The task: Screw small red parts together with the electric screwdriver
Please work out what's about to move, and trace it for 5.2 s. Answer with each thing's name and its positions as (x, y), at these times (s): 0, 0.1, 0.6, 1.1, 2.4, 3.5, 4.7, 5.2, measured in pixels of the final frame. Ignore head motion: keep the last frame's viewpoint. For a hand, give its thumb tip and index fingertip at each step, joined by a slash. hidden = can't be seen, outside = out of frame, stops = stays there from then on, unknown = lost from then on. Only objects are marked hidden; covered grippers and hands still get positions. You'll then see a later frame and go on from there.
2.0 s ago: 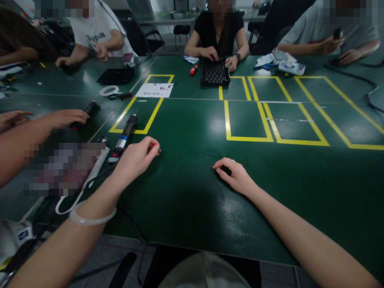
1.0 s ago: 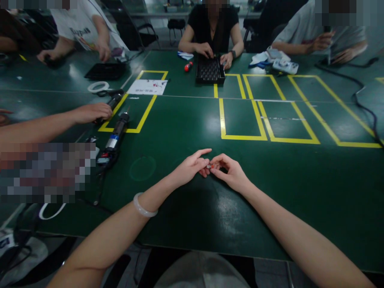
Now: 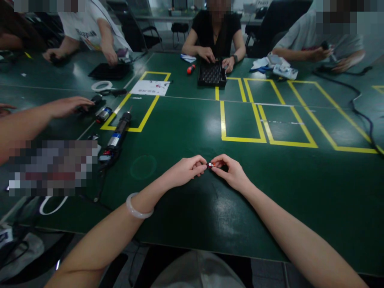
black electric screwdriver: (117, 136) (117, 136) (117, 136) (128, 136) (199, 148) (179, 138) (131, 129) (129, 132)
small red part: (209, 166) (209, 166) (208, 167) (210, 165) (207, 167) hidden hidden (204, 159)
left hand: (208, 167)/(208, 167) (198, 165)/(198, 165) (108, 167)/(96, 168) (143, 156)/(136, 160) (206, 184)/(199, 185) (186, 161)/(187, 153) (132, 143)/(127, 142) (206, 157)/(210, 159)

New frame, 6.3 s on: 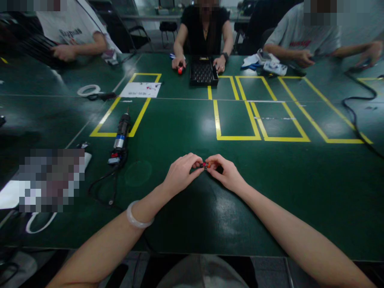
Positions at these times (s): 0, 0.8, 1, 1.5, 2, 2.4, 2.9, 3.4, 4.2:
black electric screwdriver: (121, 138) (121, 138) (121, 138) (121, 138) (130, 137) (162, 137) (189, 146) (189, 147) (186, 140)
small red part: (205, 166) (199, 159) (200, 161) (199, 162) (199, 161) (203, 157) (201, 161) (198, 164) hidden
left hand: (203, 168)/(202, 166) (198, 161)/(197, 162) (199, 162)/(197, 164) (126, 149)/(121, 149) (148, 158)/(138, 163) (182, 160)/(173, 163) (198, 180)/(190, 181) (200, 182)/(190, 181) (197, 163)/(196, 161)
right hand: (209, 170)/(206, 164) (201, 162)/(200, 159) (202, 163)/(201, 160) (201, 164)/(201, 161) (203, 162)/(202, 159) (206, 159)/(205, 156) (205, 164)/(203, 160) (204, 164)/(200, 162) (207, 162)/(201, 162)

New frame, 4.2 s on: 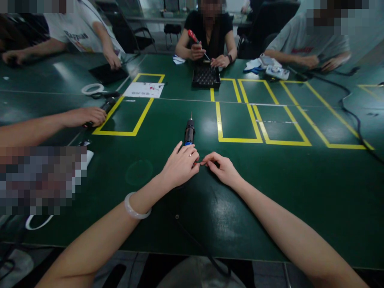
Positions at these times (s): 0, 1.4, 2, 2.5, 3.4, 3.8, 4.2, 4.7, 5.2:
black electric screwdriver: (189, 141) (118, 134) (114, 136) stops
left hand: (199, 164)/(198, 162) (125, 149)/(115, 146) (202, 166)/(203, 168) (201, 168)/(200, 171) (201, 168)/(199, 167) (201, 169)/(200, 169) (201, 168)/(202, 170) (200, 168)/(200, 171) (186, 162)/(187, 167)
right hand: (209, 163)/(203, 162) (208, 164)/(204, 165) (206, 169)/(201, 161) (202, 172)/(199, 168) (202, 172)/(200, 168) (203, 168)/(202, 168) (204, 166)/(203, 167) (202, 172)/(200, 166) (203, 168)/(203, 163)

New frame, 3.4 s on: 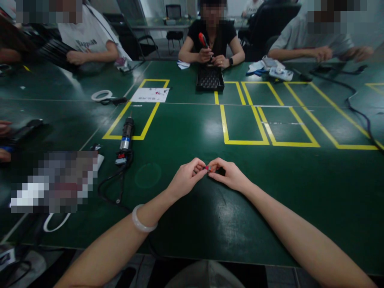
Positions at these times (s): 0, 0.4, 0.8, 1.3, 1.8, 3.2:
left hand: (208, 170)/(207, 170) (209, 172)/(208, 172) (208, 170)/(209, 173) (208, 171)/(207, 173) (193, 165)/(194, 170) (142, 165)/(136, 169)

